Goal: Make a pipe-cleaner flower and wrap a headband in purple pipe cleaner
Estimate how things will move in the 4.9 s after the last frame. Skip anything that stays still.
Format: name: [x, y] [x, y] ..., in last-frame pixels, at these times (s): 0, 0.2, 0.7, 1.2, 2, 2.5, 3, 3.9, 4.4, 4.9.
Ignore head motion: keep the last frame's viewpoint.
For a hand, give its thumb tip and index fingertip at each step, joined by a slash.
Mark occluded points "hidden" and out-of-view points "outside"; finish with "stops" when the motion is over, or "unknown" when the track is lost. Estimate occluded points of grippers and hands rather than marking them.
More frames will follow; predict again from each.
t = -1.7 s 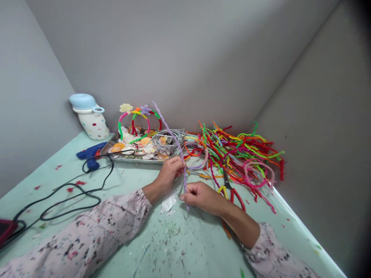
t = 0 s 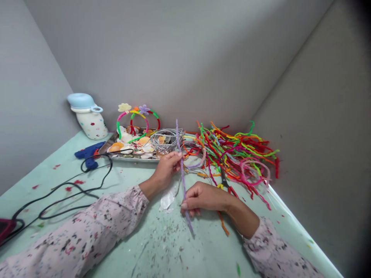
purple pipe cleaner: [183, 176] [184, 188] [178, 187] [179, 187] [183, 179] [247, 160] [246, 159] [278, 169] [276, 187] [263, 168]
thin silver metal headband: [194, 174] [194, 174] [194, 174] [194, 174] [194, 174] [194, 174] [197, 172] [210, 193] [206, 191] [208, 193]
left hand: [183, 155]/[184, 161] [182, 150]/[185, 155] [175, 144]/[174, 146] [169, 136]/[168, 139] [158, 118]/[165, 123] [205, 175]/[199, 181] [184, 207]/[184, 210] [204, 189]/[206, 191] [201, 185]/[202, 177] [202, 187]/[203, 180]
right hand: [183, 209]/[185, 215] [188, 226]/[191, 234] [185, 252]/[191, 257] [196, 260]/[197, 261] [206, 259]/[198, 260] [251, 195]/[245, 204] [245, 186]/[239, 191] [222, 171]/[220, 171] [216, 178]/[213, 177] [215, 179]/[211, 174]

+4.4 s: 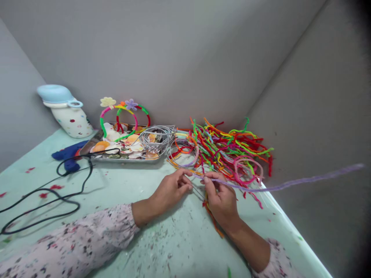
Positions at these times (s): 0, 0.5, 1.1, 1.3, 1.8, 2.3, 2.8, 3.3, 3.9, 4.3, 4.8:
purple pipe cleaner: [270, 188] [257, 168] [254, 168] [262, 171] [244, 177] [263, 182] [270, 183] [257, 169] [224, 150] [221, 148] [233, 147]
thin silver metal headband: [197, 192] [199, 193] [201, 193] [201, 193] [231, 188] stops
left hand: [192, 186]/[193, 177] [193, 188]/[195, 180] [196, 186]/[196, 183] [196, 187]/[196, 185] [194, 185]/[194, 187] [192, 187]/[195, 182] [193, 187]/[194, 185] [193, 187]/[193, 188] [193, 188]/[192, 190] stops
right hand: [207, 179]/[205, 177] [206, 180]/[203, 174] [203, 180]/[199, 176] [202, 180]/[198, 177] [199, 183]/[197, 182] [200, 181]/[197, 185] [199, 182]/[195, 184] [197, 182]/[197, 186] [196, 187]/[194, 185] stops

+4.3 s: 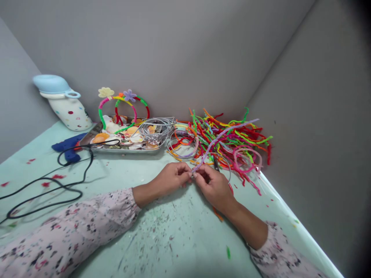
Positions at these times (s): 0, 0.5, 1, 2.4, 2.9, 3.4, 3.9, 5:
purple pipe cleaner: [220, 136] [233, 134] [253, 139] [237, 213] [207, 227] [207, 227] [210, 223] [219, 220]
thin silver metal headband: [230, 176] [229, 175] [226, 173] [222, 171] stops
right hand: [196, 174]/[195, 174] [197, 176]/[195, 175] [197, 176]/[195, 173] [198, 178]/[193, 175] [196, 177]/[192, 179] [197, 178]/[192, 181] [199, 175]/[194, 174] [197, 176]/[194, 175]

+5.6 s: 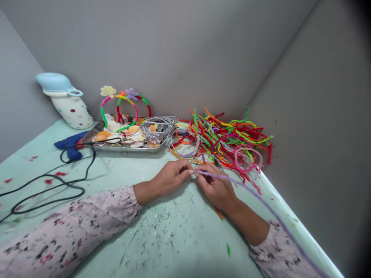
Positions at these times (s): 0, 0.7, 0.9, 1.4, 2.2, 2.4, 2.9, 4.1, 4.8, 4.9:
purple pipe cleaner: [260, 198] [275, 144] [269, 122] [267, 146] [270, 142] [258, 137] [276, 148] [253, 149] [249, 151] [244, 146]
right hand: [199, 174]/[195, 173] [198, 169]/[194, 172] [198, 168]/[194, 170] [199, 165]/[198, 168] [199, 166]/[197, 169] [199, 168]/[197, 170] [199, 169]/[196, 170] [197, 173]/[194, 169] stops

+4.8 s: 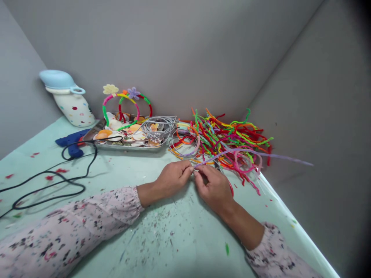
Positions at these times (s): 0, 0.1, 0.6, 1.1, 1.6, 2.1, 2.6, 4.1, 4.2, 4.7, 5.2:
purple pipe cleaner: [250, 151] [246, 147] [237, 150] [232, 153] [231, 153] [231, 152] [225, 150] [220, 145] stops

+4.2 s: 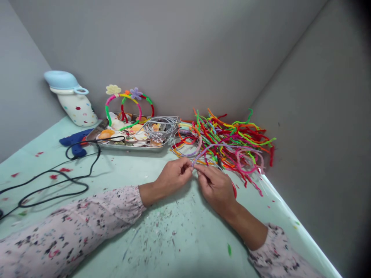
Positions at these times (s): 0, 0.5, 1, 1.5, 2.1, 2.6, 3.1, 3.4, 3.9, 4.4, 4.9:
purple pipe cleaner: [221, 144] [221, 143] [221, 144] [221, 146] [227, 156] [227, 154] [226, 155] [226, 155] [225, 154] stops

